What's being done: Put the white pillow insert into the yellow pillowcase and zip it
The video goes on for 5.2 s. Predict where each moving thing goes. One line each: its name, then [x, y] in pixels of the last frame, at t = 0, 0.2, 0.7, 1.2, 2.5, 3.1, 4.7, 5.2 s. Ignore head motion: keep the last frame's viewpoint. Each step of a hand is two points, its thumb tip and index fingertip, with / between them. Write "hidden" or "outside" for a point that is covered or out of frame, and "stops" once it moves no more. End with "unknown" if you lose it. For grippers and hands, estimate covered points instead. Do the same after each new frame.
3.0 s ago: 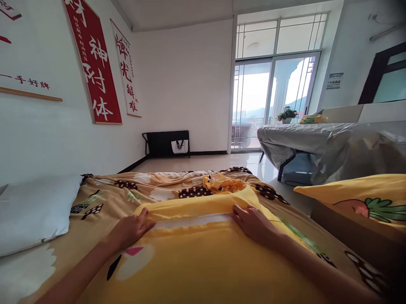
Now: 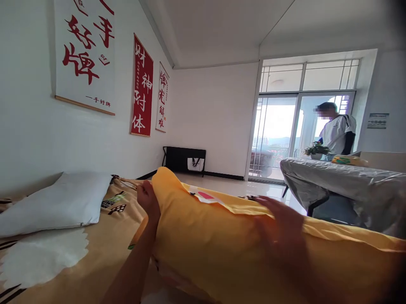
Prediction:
yellow pillowcase: [254, 245] [253, 248] [232, 240] [225, 236] [226, 228] [230, 235] [222, 238] [217, 237]
left hand: [145, 182]/[150, 189] [160, 184]/[161, 188] [151, 209]/[151, 206] [127, 197]/[122, 203] [161, 222]/[163, 229] [150, 198]/[149, 187] unknown
right hand: [252, 213]/[247, 196] [189, 192]/[188, 187] [157, 200]/[162, 202] [163, 198]/[172, 201] [167, 199]/[171, 199] [175, 200]/[173, 205] [287, 211]/[279, 193] [305, 200]/[299, 205]

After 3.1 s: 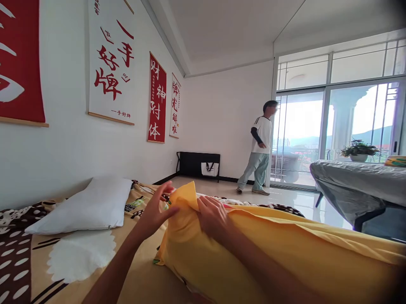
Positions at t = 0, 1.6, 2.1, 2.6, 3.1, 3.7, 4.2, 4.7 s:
yellow pillowcase: [266, 252] [254, 253] [249, 252] [238, 274] [252, 280] [246, 283] [243, 300] [250, 292]
white pillow insert: hidden hidden hidden hidden outside [236, 237] [229, 244] [241, 244]
right hand: [200, 207]/[197, 213] [338, 228]/[323, 205] [362, 215]/[352, 222] unknown

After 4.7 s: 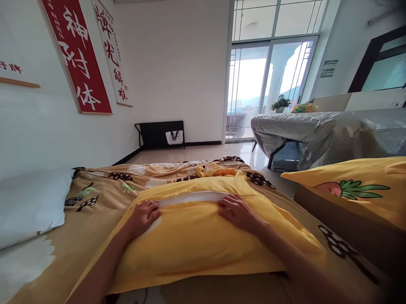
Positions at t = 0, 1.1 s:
left hand: [160, 211]/[159, 213] [154, 208]/[155, 198]
right hand: [221, 210]/[220, 206] [232, 199]/[229, 192]

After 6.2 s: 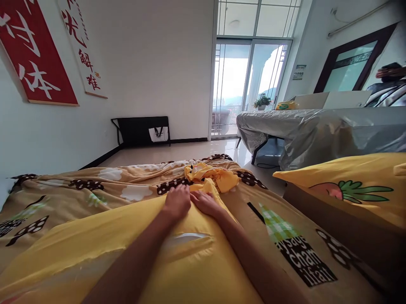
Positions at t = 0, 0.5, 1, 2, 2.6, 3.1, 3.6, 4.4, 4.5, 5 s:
yellow pillowcase: [143, 258] [147, 249] [152, 249] [139, 246] [144, 238] [137, 254] [133, 260] [136, 260] [135, 259] [137, 252]
white pillow insert: [178, 239] [185, 238] [184, 241] [132, 257] [134, 252] [113, 263] [116, 259] [118, 255] [119, 254] [122, 252]
left hand: [185, 194]/[186, 192] [197, 205]/[191, 196] [190, 202]/[189, 198] [184, 265]/[194, 244] [196, 241]/[206, 224] [201, 232]/[207, 219] unknown
right hand: [191, 192]/[189, 191] [215, 196]/[217, 197] [209, 209]/[207, 203] [199, 227]/[195, 228] [201, 216]/[195, 210] [207, 215]/[198, 205] [205, 213]/[195, 203] [200, 207]/[192, 197] [202, 205]/[195, 193] [204, 203]/[197, 195]

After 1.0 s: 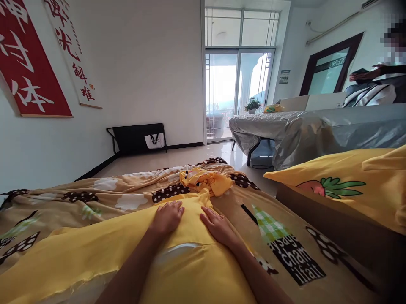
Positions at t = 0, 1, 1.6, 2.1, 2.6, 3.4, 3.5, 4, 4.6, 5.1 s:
yellow pillowcase: [146, 258] [132, 255] [136, 246] [129, 263] [125, 270] [128, 270] [128, 269] [130, 262] [131, 269] [131, 267]
white pillow insert: [178, 247] [124, 267] [126, 261] [105, 274] [108, 270] [111, 266] [112, 265] [114, 263] [117, 261] [113, 269]
left hand: [183, 207]/[182, 203] [176, 271]/[186, 249] [187, 245]/[198, 228] [192, 237]/[199, 223] unknown
right hand: [202, 213]/[201, 207] [191, 232]/[187, 233] [192, 221]/[187, 215] [198, 219]/[190, 209] [196, 217]/[187, 207] [192, 211]/[184, 202] [194, 209]/[187, 198] [196, 207]/[189, 200] [200, 206]/[192, 197] [197, 211]/[185, 200]

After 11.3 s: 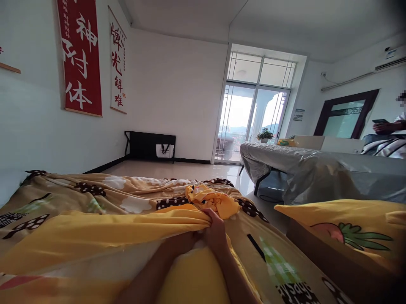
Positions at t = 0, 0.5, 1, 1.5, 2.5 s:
yellow pillowcase: [136, 266] [140, 262] [139, 268] [136, 271] [127, 302]
white pillow insert: [121, 261] [124, 263] [123, 263] [120, 266] [110, 268]

